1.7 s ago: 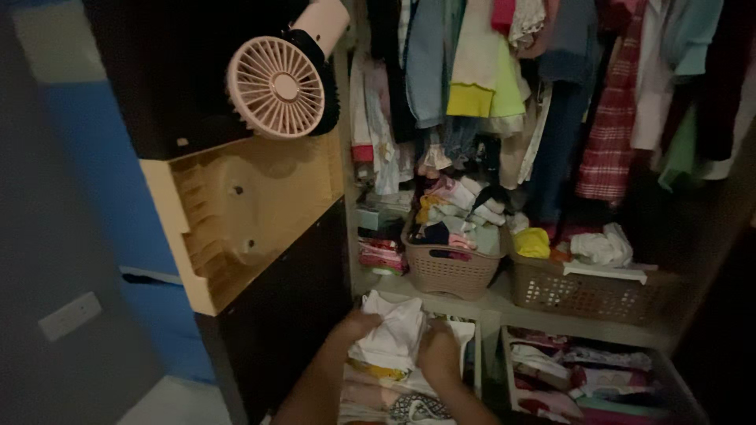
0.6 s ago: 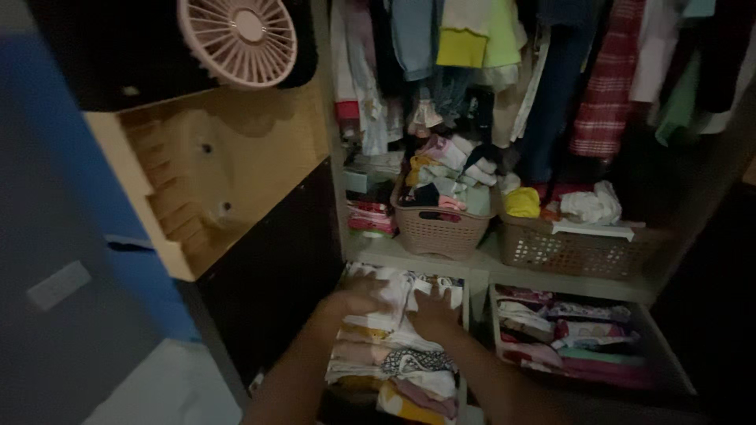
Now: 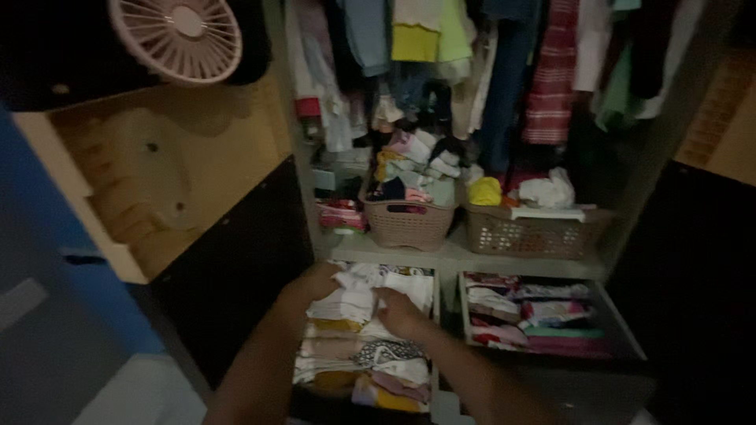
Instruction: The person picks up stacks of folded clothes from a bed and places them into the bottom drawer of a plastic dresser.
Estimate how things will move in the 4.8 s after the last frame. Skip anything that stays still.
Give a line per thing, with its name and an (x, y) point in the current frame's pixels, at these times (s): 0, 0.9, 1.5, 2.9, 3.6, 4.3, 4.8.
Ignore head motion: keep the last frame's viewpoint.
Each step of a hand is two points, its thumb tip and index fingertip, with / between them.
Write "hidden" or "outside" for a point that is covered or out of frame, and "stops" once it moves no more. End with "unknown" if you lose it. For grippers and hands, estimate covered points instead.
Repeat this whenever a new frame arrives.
stack of folded white clothes: (350, 296) (339, 289) (390, 295) (394, 291) (386, 282) (359, 277) (359, 277)
small folded white garment: hidden (341, 263) (377, 238) (346, 257) (327, 271) stops
drawer of white and yellow clothes: (366, 342) (366, 342) (366, 342) (366, 342) (366, 342) (366, 342) (345, 311)
left hand: (342, 289)/(345, 276) (338, 271)/(340, 266) (366, 223)/(369, 218) (351, 288)/(357, 261) (359, 292)/(357, 267) (346, 282)/(338, 261) (341, 298)/(332, 282)
right hand: (380, 312)/(376, 291) (347, 274)/(350, 273) (412, 287)/(410, 288) (415, 282)/(419, 273) (357, 303)/(373, 279) (349, 294)/(363, 275) (346, 309)/(364, 296)

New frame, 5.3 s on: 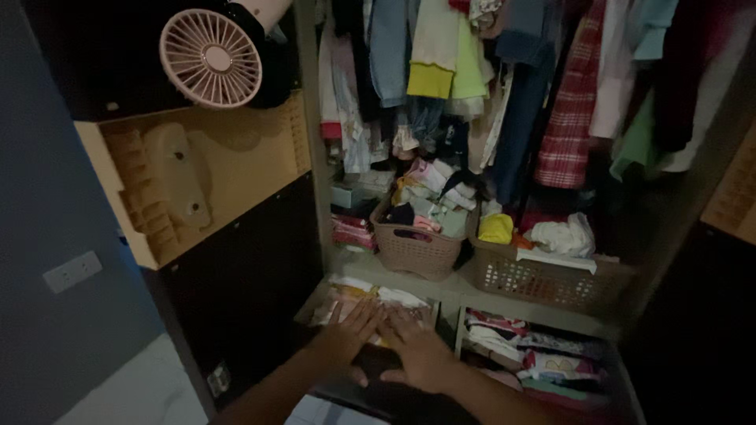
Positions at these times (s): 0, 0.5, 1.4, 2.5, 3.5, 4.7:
drawer of white and yellow clothes: (364, 340) (406, 301) (383, 316) (383, 316) (383, 316) hidden
drawer of pink and patterned clothes: (537, 362) (537, 362) (519, 380) (517, 340) outside hidden
left hand: (369, 394)/(381, 311) (397, 309)/(399, 265) (486, 411)/(501, 318) (496, 303)/(491, 303) (448, 132)/(459, 63) unknown
right hand: (379, 382)/(379, 323) (423, 312)/(430, 277) outside/(575, 352) (548, 342)/(558, 315) (535, 151)/(537, 44) unknown

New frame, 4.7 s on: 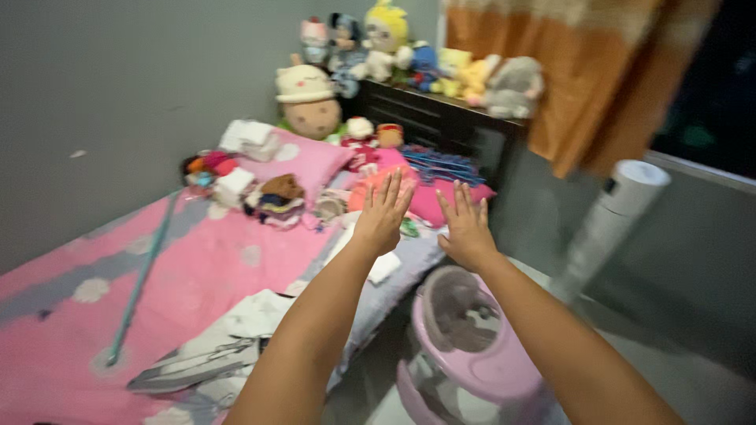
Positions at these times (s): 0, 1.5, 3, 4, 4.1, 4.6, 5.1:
stack of folded multicolored clothes: (279, 201) (279, 201) (283, 212) (295, 211) stops
left hand: (392, 221)/(412, 186) (251, 164)/(237, 141) (297, 210)/(304, 192) (301, 217)/(301, 193) (303, 217)/(300, 190) (300, 214)/(301, 193) (309, 194)/(310, 192)
right hand: (440, 237)/(441, 190) (281, 152)/(261, 122) (294, 216)/(306, 199) (315, 229)/(305, 234) (318, 230)/(304, 236) (313, 222)/(307, 223) (323, 222)/(311, 221)

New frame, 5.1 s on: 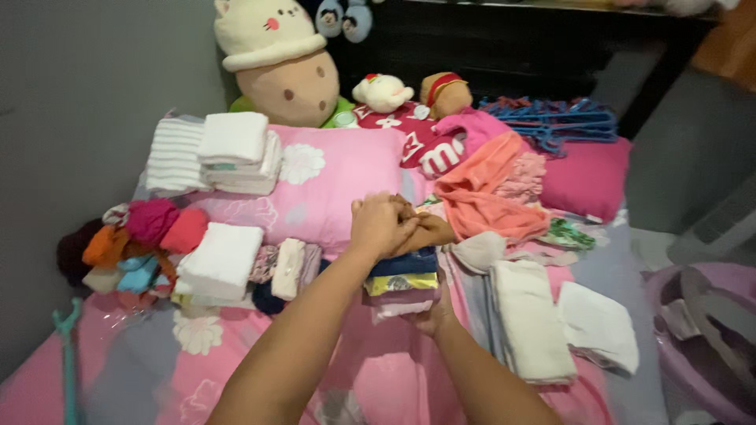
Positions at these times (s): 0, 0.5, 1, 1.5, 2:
stack of folded multicolored clothes: (404, 262) (508, 234) (713, 230) outside outside
left hand: (414, 225)/(405, 219) (556, 201)/(543, 176) outside outside outside
right hand: (434, 266)/(403, 268) (550, 243)/(509, 235) outside/(729, 232) outside outside

